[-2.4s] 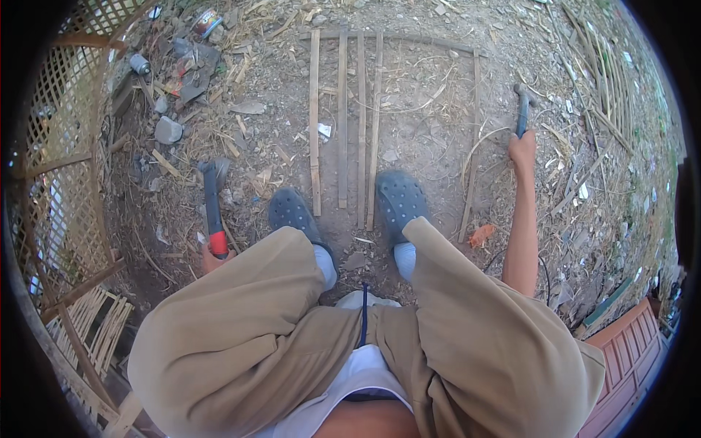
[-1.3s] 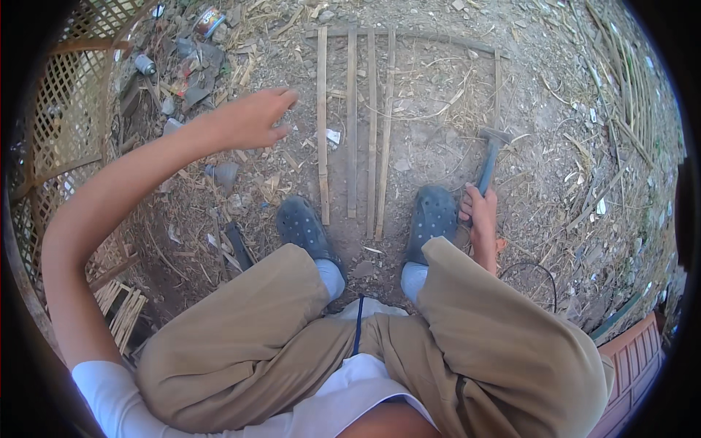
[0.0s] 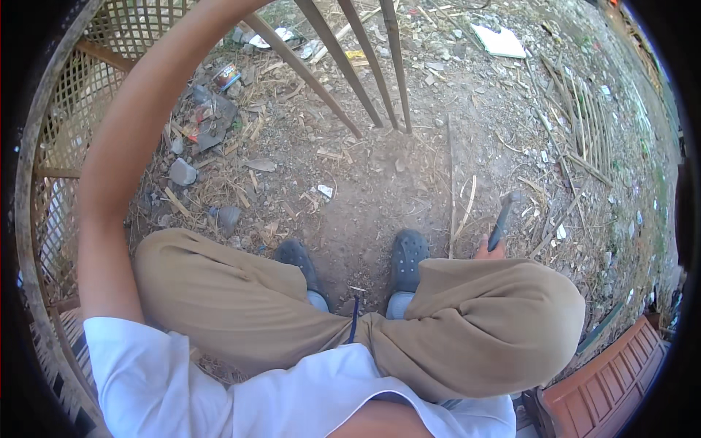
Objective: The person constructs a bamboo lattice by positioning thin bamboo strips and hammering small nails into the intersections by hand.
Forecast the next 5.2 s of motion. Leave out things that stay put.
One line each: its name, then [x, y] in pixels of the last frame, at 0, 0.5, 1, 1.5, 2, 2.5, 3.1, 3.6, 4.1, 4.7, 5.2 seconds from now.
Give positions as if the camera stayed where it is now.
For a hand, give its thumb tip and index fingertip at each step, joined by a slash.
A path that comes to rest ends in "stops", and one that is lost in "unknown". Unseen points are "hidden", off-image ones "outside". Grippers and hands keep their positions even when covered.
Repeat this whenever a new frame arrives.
hammer with dark blue-green handle: [499, 224] [492, 225] [483, 226] [471, 227] [471, 227] [471, 227] [471, 227] [471, 227] [471, 227] [501, 215] [531, 203]
bamboo lattice frame of four slats on a crosspiece: [356, 49] outside [305, 53] [221, 98] [258, 97] [266, 83] [258, 89] [257, 104] [294, 102] hidden hidden
left hand: outside outside outside outside outside outside outside [256, 1]/outside outside outside outside
right hand: [484, 236]/[493, 237] [504, 103]/[506, 93] outside [516, 60]/[534, 57] [477, 126]/[489, 110] [462, 136]/[472, 135] [380, 157]/[375, 137] [524, 150]/[518, 136] [562, 192]/[567, 181] [482, 223]/[491, 217] [549, 189]/[563, 181]

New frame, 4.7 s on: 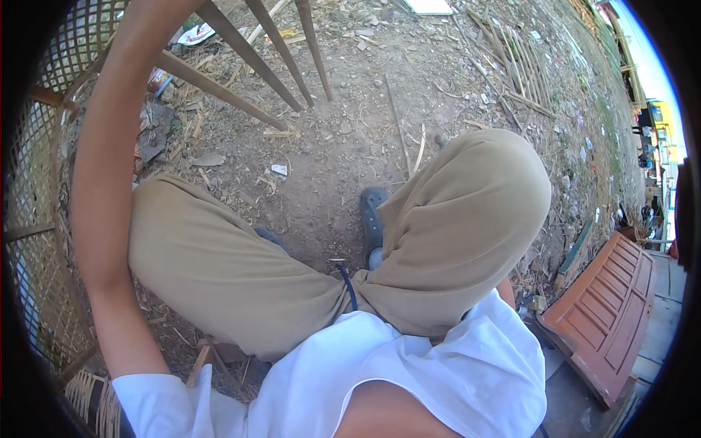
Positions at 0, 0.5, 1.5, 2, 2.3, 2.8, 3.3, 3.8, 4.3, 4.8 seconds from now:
hammer with dark blue-green handle: [461, 144] [487, 126] [445, 22] [414, 39] [402, 50] [422, 72] [408, 66] [387, 55] [367, 57] [324, 82]
bamboo lattice frame of four slats on a crosspiece: hidden hidden [258, 105] [274, 111] [283, 108] [281, 104] [293, 143] [319, 157] [330, 170] [333, 157]
left hand: outside outside [238, 31]/[224, 38] [256, 22]/[247, 29] [263, 18]/[255, 26] [273, 12]/[276, 8] [301, 51]/[292, 50] [323, 79]/[319, 81] [333, 89]/[326, 91] [312, 81]/[322, 71]
right hand: [435, 168]/[442, 161] [495, 120]/[506, 111] [433, 45]/[453, 54] [451, 63]/[467, 73] [463, 65]/[475, 78] [480, 75]/[491, 88] [469, 72]/[485, 85] [475, 109]/[482, 124] [484, 112]/[497, 128] [488, 123]/[508, 144]

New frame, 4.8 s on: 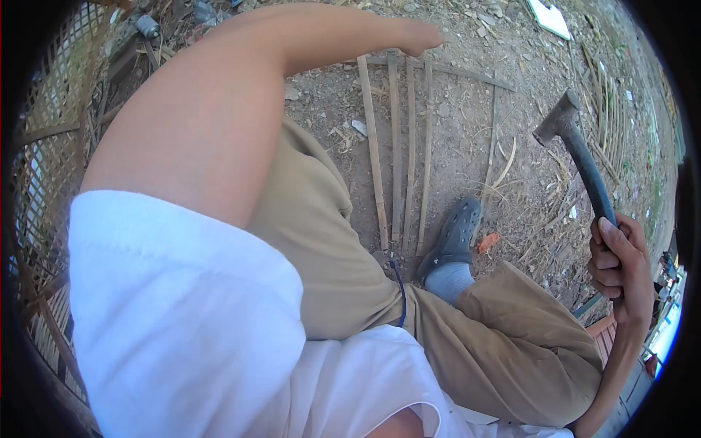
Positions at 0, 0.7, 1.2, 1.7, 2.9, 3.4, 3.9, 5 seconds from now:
hammer with dark blue-green handle: [589, 175] [631, 237] [631, 111] [456, 92] [431, 85] [438, 81] [437, 86] [389, 63]
left hand: [424, 47]/[437, 41] [366, 71]/[402, 72] [362, 101]/[393, 111] [358, 109]/[394, 119] [339, 120]/[374, 114] unknown
right hand: [606, 217]/[608, 242] [633, 278]/[626, 299] [647, 152]/[644, 179] [453, 102]/[458, 122] [429, 99]/[438, 111] [432, 101]/[440, 113] [429, 101]/[436, 110] [393, 81]/[402, 93]

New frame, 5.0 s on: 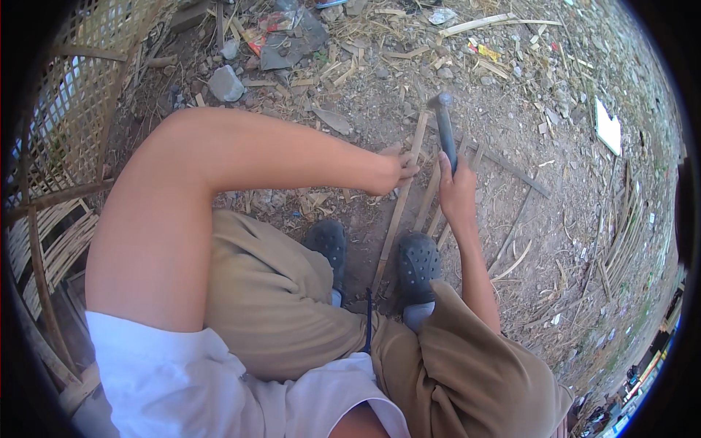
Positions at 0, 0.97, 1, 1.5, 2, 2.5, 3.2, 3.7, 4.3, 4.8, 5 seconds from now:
hammer with dark blue-green handle: [446, 134] [464, 166] [471, 168] [506, 188] [503, 189] [512, 191] [506, 192] [532, 190] [499, 182] [501, 178] [524, 187]
left hand: [374, 188]/[404, 180] [374, 181]/[399, 192] [371, 179]/[396, 191] [361, 174]/[396, 187] [360, 174]/[395, 186] [356, 172]/[391, 186] [356, 173]/[393, 186] [357, 171]/[394, 186] [358, 170]/[392, 186] [353, 176]/[389, 186] [353, 177]/[390, 185]
right hand: [443, 154]/[446, 167] [459, 180]/[457, 193] [466, 183]/[464, 196] [506, 199]/[499, 210] [501, 202]/[495, 215] [504, 204]/[496, 218] [501, 205]/[494, 215] [516, 203]/[504, 212] [499, 193]/[495, 206] [490, 191]/[485, 204] [503, 195]/[496, 204]

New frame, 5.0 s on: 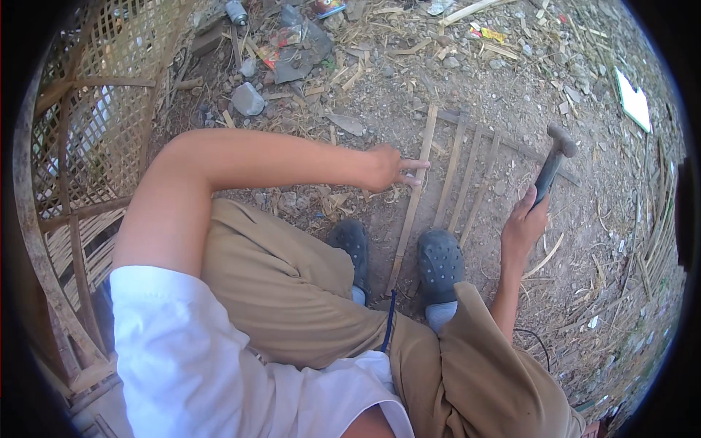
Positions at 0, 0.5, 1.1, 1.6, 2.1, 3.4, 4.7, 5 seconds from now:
hammer with dark blue-green handle: [547, 173] [530, 170] [537, 168] [540, 170] [539, 172] [500, 156] [509, 180] [533, 200]
left hand: [372, 177]/[412, 183] [382, 180]/[418, 185] [385, 180]/[419, 186] [380, 176]/[415, 183] [376, 176]/[414, 183] [380, 175]/[416, 184] [419, 163]/[446, 162] [435, 162]/[465, 160]
right hand: [524, 183]/[519, 194] [519, 181]/[519, 189] [526, 183]/[524, 197] [526, 188]/[522, 199] [525, 188]/[520, 199] [488, 173]/[491, 185] [505, 202]/[510, 209] [532, 220]/[544, 212]

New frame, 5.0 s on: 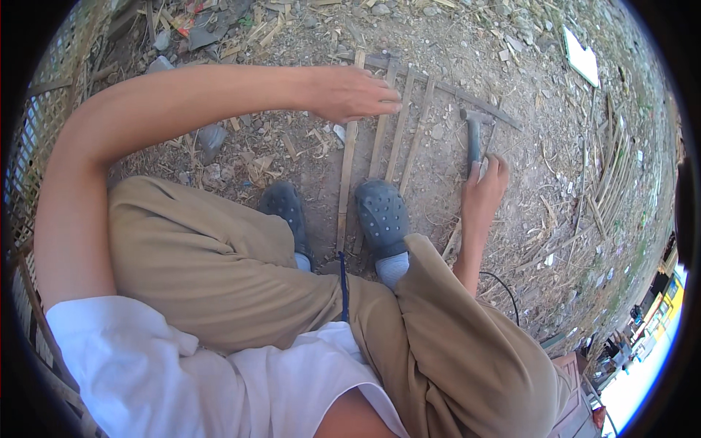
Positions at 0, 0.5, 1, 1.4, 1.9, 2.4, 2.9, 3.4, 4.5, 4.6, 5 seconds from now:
hammer with dark blue-green handle: [474, 142] [486, 142] [486, 142] [486, 142] [472, 140] [464, 139] [476, 147] [507, 102] [480, 140] [484, 144] [494, 122]
left hand: [364, 110]/[398, 105] [424, 143]/[452, 147] [483, 104]/[498, 148] [473, 111]/[479, 120] [374, 80]/[418, 85] [290, 42]/[323, 29] [327, 38]/[346, 25] [365, 57]/[378, 43] [297, 109]/[315, 98] [284, 114]/[295, 102] [272, 117]/[266, 109]
right hand: [475, 162]/[488, 154] [439, 146]/[456, 113] [384, 156]/[392, 95] [495, 137]/[494, 120] [507, 142]/[460, 111] [458, 164]/[473, 165] [474, 167]/[486, 173] [512, 122]/[523, 136] [504, 150]/[503, 147] [509, 150]/[508, 148] [498, 154]/[505, 160]

